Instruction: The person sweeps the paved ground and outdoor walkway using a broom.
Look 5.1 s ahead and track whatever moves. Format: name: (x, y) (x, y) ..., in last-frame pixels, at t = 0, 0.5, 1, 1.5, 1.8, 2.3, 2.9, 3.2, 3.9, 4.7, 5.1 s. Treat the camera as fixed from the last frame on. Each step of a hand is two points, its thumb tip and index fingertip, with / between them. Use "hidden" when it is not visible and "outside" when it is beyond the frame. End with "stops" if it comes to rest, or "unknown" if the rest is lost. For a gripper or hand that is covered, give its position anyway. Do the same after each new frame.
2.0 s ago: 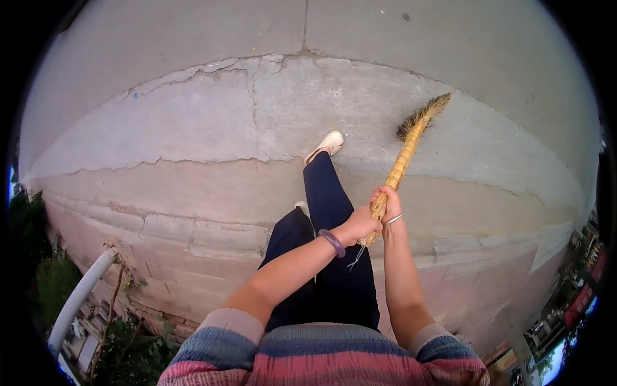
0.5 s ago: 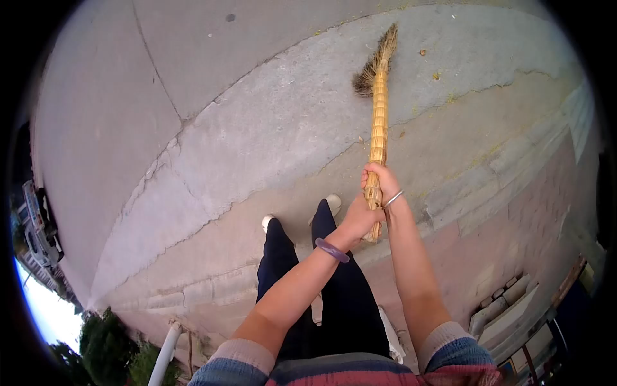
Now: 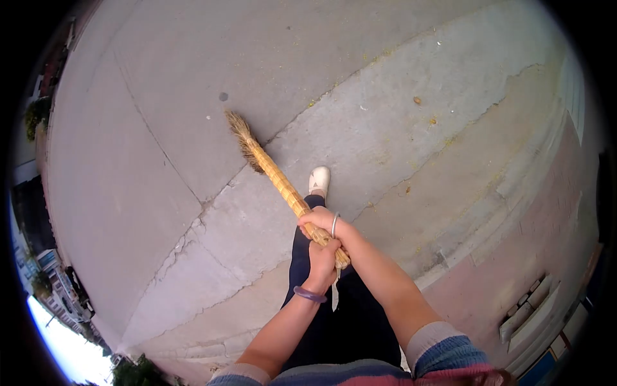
straw broom: (277, 178) (253, 73) (407, 87) (314, 317) (297, 336) (362, 319) (322, 356) (332, 372) (386, 352) (303, 316) (387, 260)
left hand: (340, 241)/(339, 234) (302, 147)/(293, 140) (357, 212)/(358, 193) (230, 356)/(232, 348) (267, 331)/(264, 329) (262, 336)/(272, 330) (272, 359)/(274, 356) (282, 375)/(284, 374) (336, 359)/(337, 360) (271, 313)/(270, 308) (291, 296)/(296, 287)
right hand: (298, 222)/(302, 226) (263, 120)/(265, 124) (355, 143)/(357, 146) (259, 323)/(256, 322) (282, 317)/(278, 314) (307, 319)/(303, 315) (296, 347)/(290, 345) (309, 367)/(304, 365) (364, 346)/(361, 345) (287, 290)/(283, 288) (335, 254)/(333, 249)

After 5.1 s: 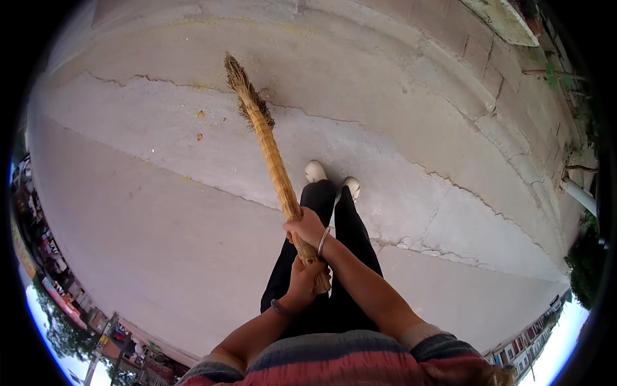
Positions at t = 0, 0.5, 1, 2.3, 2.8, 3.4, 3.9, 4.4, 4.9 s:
straw broom: (274, 162) (241, 125) (162, 98) (105, 99) (112, 66) (91, 74) (83, 97) (139, 107) (105, 138)
left hand: (323, 265)/(321, 255) (225, 202)/(229, 200) (153, 193)/(161, 185) (100, 114)/(104, 116) (98, 89)/(103, 90) (82, 78)/(86, 79) (81, 63)/(86, 65) (112, 77)/(116, 76) (93, 77)/(99, 81)
right hand: (286, 225)/(290, 219) (236, 163)/(237, 168) (158, 154)/(163, 151) (109, 116)/(111, 116) (116, 84)/(116, 85) (95, 83)/(96, 82) (88, 84)/(92, 82) (145, 81)/(147, 75) (111, 100)/(114, 96)

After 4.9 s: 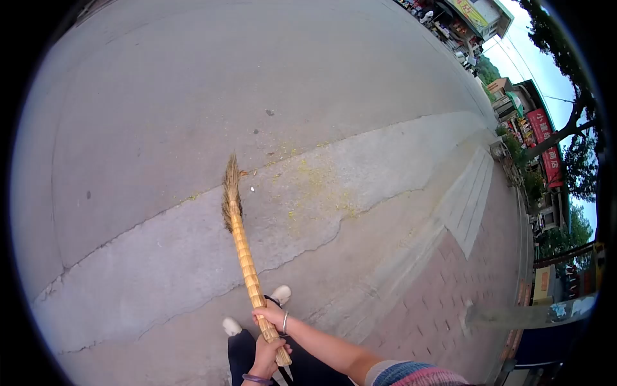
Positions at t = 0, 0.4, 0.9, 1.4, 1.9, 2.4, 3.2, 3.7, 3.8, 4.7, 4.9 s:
straw broom: (244, 253) (201, 286) (279, 194) (209, 192) (119, 187) (170, 143) (151, 89) (94, 125) (110, 103) (107, 73) (97, 74)
left hand: (284, 338)/(278, 332) (251, 310)/(245, 305) (295, 281)/(290, 275) (236, 251)/(237, 247) (153, 215)/(148, 213) (153, 201)/(155, 200) (135, 123)/(136, 126) (104, 139)/(104, 142) (99, 118)/(102, 125) (87, 95)/(89, 97) (89, 89)/(87, 94)
right hand: (252, 309)/(254, 310) (217, 313)/(223, 317) (270, 256)/(272, 258) (213, 238)/(215, 242) (135, 226)/(137, 228) (158, 186)/(161, 188) (135, 116)/(138, 118) (93, 134)/(95, 137) (102, 120)/(105, 122) (97, 92)/(99, 93) (87, 86)/(89, 89)

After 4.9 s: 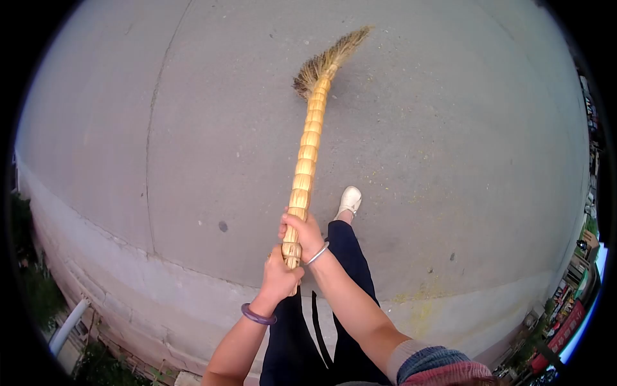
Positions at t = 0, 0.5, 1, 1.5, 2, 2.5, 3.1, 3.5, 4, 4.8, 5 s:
straw broom: (309, 145) (420, 112) (429, 127) (480, 263) (443, 281) (447, 303) (496, 254) (518, 247) (513, 147) (520, 101) (514, 93)
left hand: (300, 267)/(288, 254) (424, 185)/(406, 171) (434, 216)/(423, 204) (444, 297)/(444, 288) (423, 339)/(422, 333) (434, 361)/(433, 356) (475, 312)/(476, 306) (510, 271)/(507, 267) (518, 198)/(516, 194) (533, 157)/(530, 153) (530, 135)/(527, 134)
right hand: (284, 216)/(286, 210) (415, 143)/(406, 144) (425, 166)/(421, 171) (461, 268)/(457, 267) (431, 310)/(427, 311) (431, 337)/(429, 337) (479, 282)/(475, 284) (506, 251)/(503, 252) (505, 166)/(503, 170) (524, 133)/(522, 134) (514, 113)/(513, 118)

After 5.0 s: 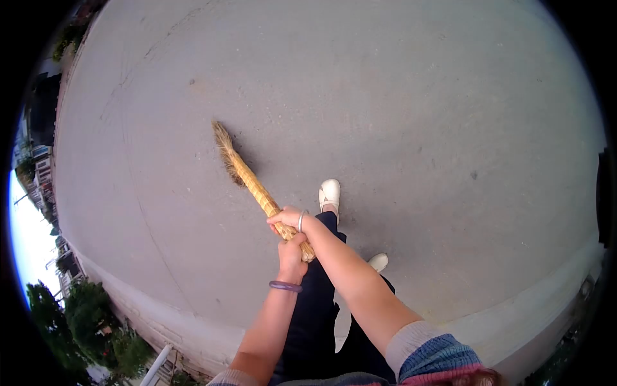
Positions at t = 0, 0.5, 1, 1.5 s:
straw broom: (256, 189) (498, 161) (514, 209) (555, 100)
left hand: (309, 235)/(310, 232) (440, 268)/(436, 254) (480, 288)/(475, 278) (552, 168)/(547, 158)
right hand: (267, 221)/(272, 225) (463, 206)/(461, 206) (498, 241)/(490, 243) (555, 116)/(548, 119)

